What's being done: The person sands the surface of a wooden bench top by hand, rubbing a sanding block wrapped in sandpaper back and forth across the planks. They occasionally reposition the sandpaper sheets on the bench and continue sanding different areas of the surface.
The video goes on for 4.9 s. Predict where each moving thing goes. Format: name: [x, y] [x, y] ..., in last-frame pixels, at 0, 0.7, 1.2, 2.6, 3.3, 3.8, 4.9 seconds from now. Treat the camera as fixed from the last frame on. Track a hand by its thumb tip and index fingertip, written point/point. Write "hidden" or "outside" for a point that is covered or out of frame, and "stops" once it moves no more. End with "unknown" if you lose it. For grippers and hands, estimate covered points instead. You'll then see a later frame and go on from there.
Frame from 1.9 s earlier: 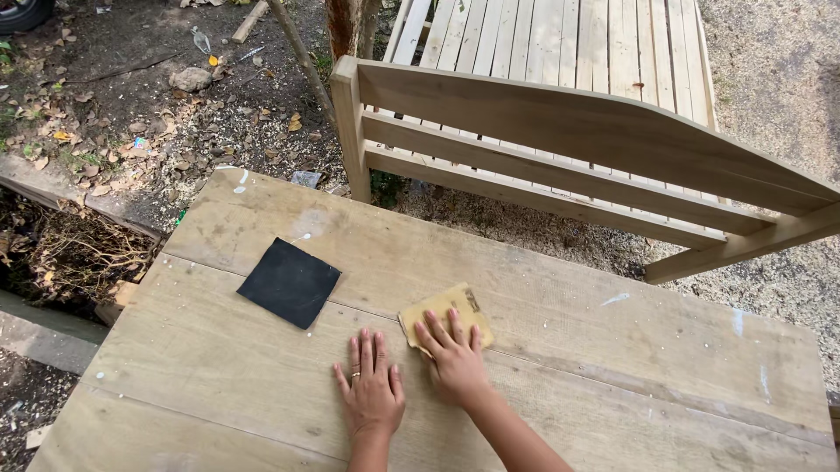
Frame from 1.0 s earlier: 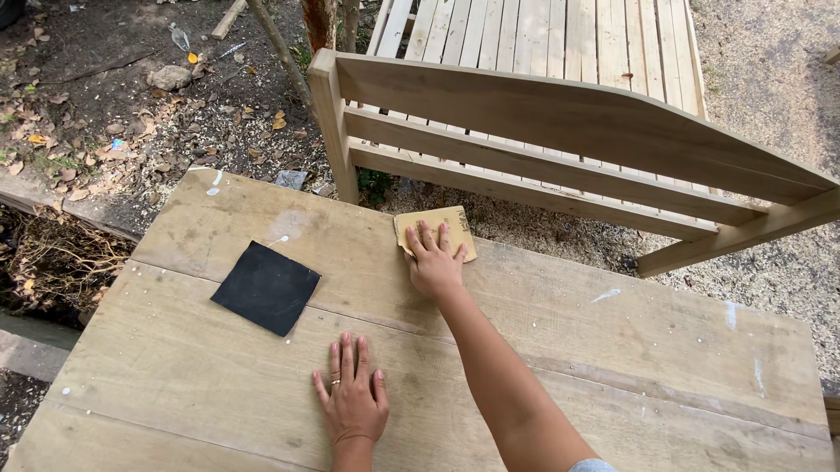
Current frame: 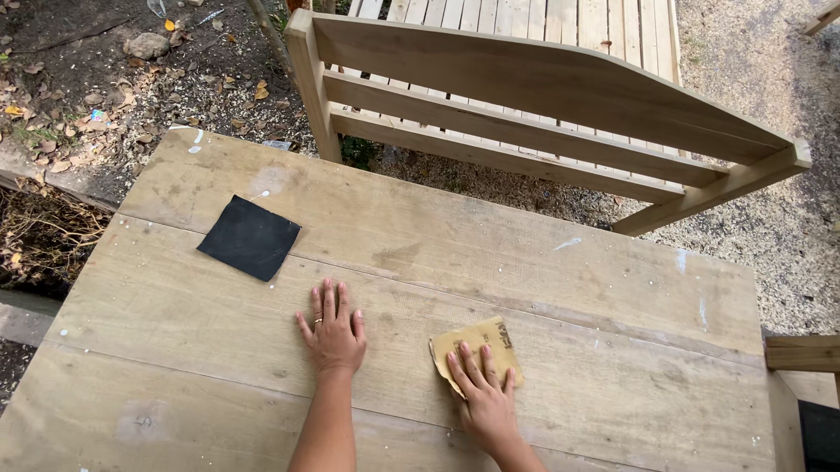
tan folded sandpaper pad: [475, 355] [513, 328] [488, 217] [506, 247] [357, 326] [419, 329] [331, 251]
left hand: [358, 313]/[342, 283] [455, 312]/[442, 282] [450, 314]/[439, 284] [439, 305]/[429, 276] [291, 374]/[267, 341] [230, 360]/[214, 322] [246, 294]/[223, 264]
right hand: [448, 380]/[443, 342] [488, 349]/[485, 315] [464, 230]/[463, 206] [479, 261]/[478, 233] [334, 373]/[324, 329] [387, 347]/[392, 310] [306, 281]/[301, 257]

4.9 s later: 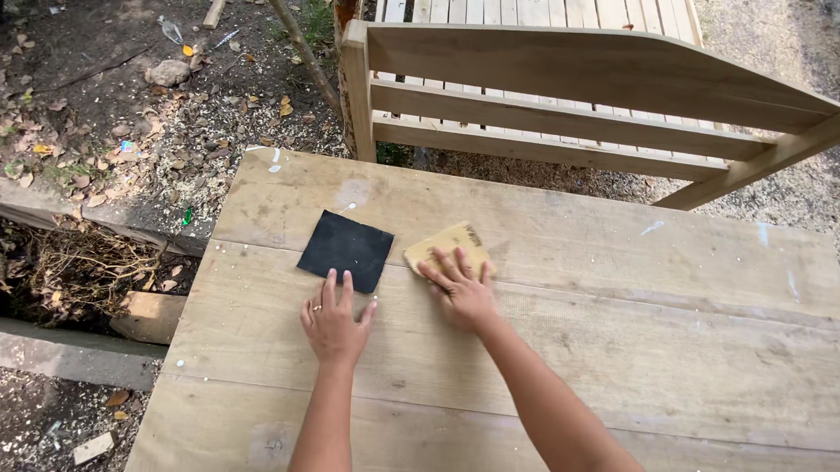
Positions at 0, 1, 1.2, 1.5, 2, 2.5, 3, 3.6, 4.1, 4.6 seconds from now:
tan folded sandpaper pad: [449, 254] [407, 252] [313, 292] [273, 359] [241, 444] [209, 457] [272, 434] [590, 439] outside [515, 441]
left hand: [370, 306]/[346, 277] [380, 369]/[369, 333] [231, 372]/[196, 353] [208, 394]/[166, 377] [164, 431]/[133, 410] [170, 456]/[139, 430] [231, 438]/[197, 407] [404, 460]/[389, 413] outside/[390, 428] outside/[390, 440]
right hand: [429, 287]/[418, 263] [381, 273]/[372, 249] [290, 333]/[277, 305] [247, 413]/[227, 380] outside/[189, 444] outside/[160, 458] outside/[231, 448] [552, 431]/[560, 393] outside/[461, 467] [482, 466]/[474, 422]

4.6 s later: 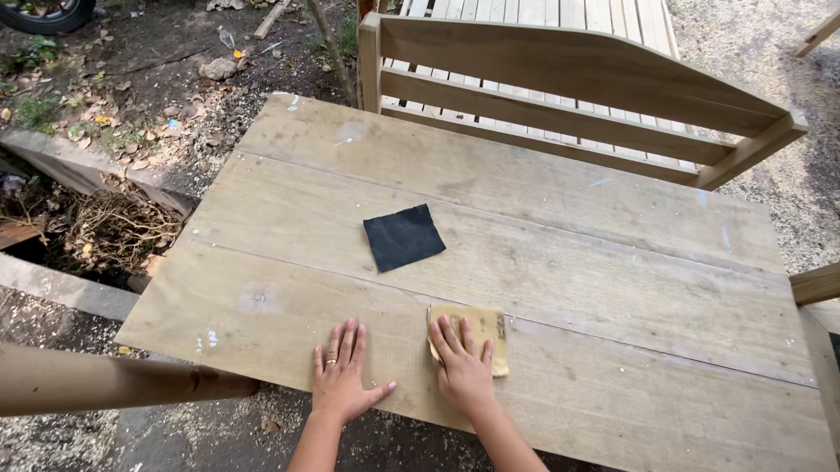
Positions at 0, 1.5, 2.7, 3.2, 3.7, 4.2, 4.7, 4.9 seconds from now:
tan folded sandpaper pad: [467, 340] [491, 250] [390, 197] [421, 304] [450, 147] [420, 209] [407, 194] [424, 275]
left hand: [391, 384]/[359, 325] [391, 287]/[378, 254] [323, 309]/[328, 274] [362, 275]/[364, 246] [386, 238]/[378, 211] [361, 231]/[342, 210] [366, 228]/[347, 206] [367, 228]/[353, 204]
right hand: [436, 357]/[434, 321] [453, 269]/[456, 236] [357, 203]/[359, 179] [389, 321]/[393, 294] [421, 148]/[425, 130] [395, 230]/[389, 207] [386, 217]/[378, 195] [411, 311]/[392, 278]

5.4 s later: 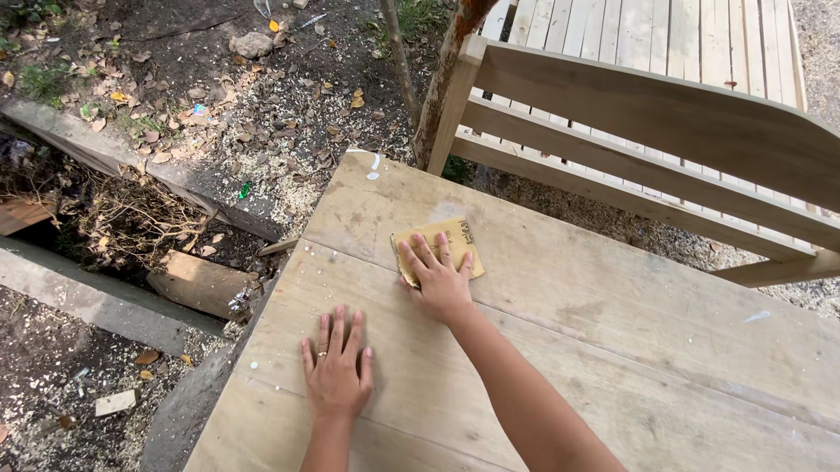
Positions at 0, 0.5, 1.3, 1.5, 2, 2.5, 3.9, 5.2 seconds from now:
tan folded sandpaper pad: [437, 253] [441, 270] [469, 357] [452, 287] [447, 326] [375, 237] [369, 162] [356, 247]
left hand: [367, 350]/[358, 311] [355, 346]/[329, 313] [393, 338]/[370, 304] [388, 341]/[367, 310] [356, 353]/[333, 317] [356, 353]/[335, 316] [326, 274]/[314, 240] [321, 276]/[301, 244]
right hand: [400, 279]/[402, 241] [413, 297]/[405, 265] [443, 390]/[432, 352] [423, 318]/[418, 288] [423, 366]/[412, 330] [347, 266]/[337, 234] [345, 184]/[344, 158] [330, 290]/[325, 249]

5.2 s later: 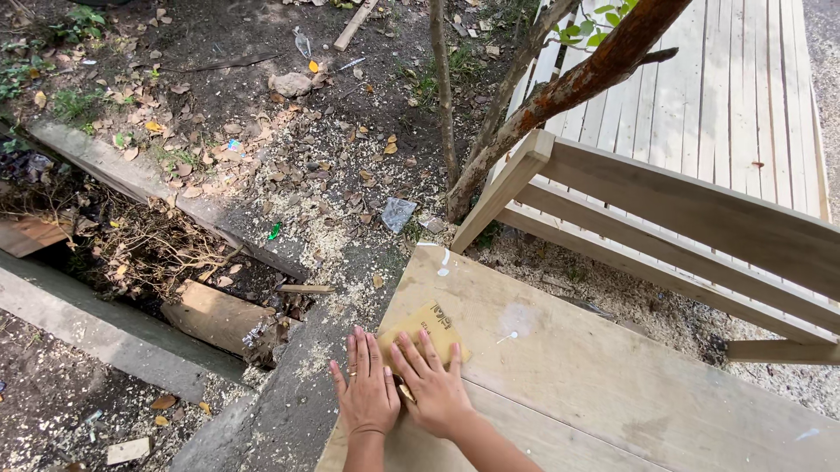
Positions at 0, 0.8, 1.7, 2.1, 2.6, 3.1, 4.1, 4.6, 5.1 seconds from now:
tan folded sandpaper pad: [424, 341] [438, 267] [405, 373] [531, 452] outside outside outside outside outside
left hand: [385, 366]/[367, 332] [383, 367]/[372, 333] [395, 393]/[374, 357] outside/[419, 446] outside outside outside outside outside
right hand: [398, 386]/[393, 341] [409, 290]/[421, 256] [377, 431]/[369, 383] outside/[506, 433] outside outside outside outside outside

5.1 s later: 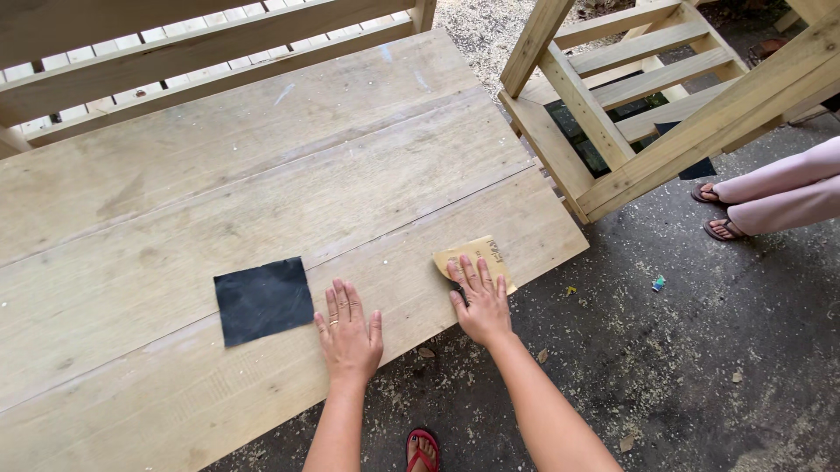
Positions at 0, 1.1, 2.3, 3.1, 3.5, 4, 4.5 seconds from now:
tan folded sandpaper pad: [474, 269] [462, 260] [491, 265] [479, 247] [494, 253] [519, 201] [535, 212]
left hand: [377, 311]/[346, 282] [344, 290]/[332, 253] [439, 248]/[432, 215] [437, 235]/[435, 205] [437, 264]/[436, 231] [430, 270]/[433, 236] [431, 268]/[435, 235]
right hand: [451, 290]/[451, 259] [427, 266]/[447, 240] [462, 271]/[471, 241] [450, 268]/[444, 239] [461, 271]/[464, 241] [489, 213]/[495, 187] [506, 218]/[513, 192]

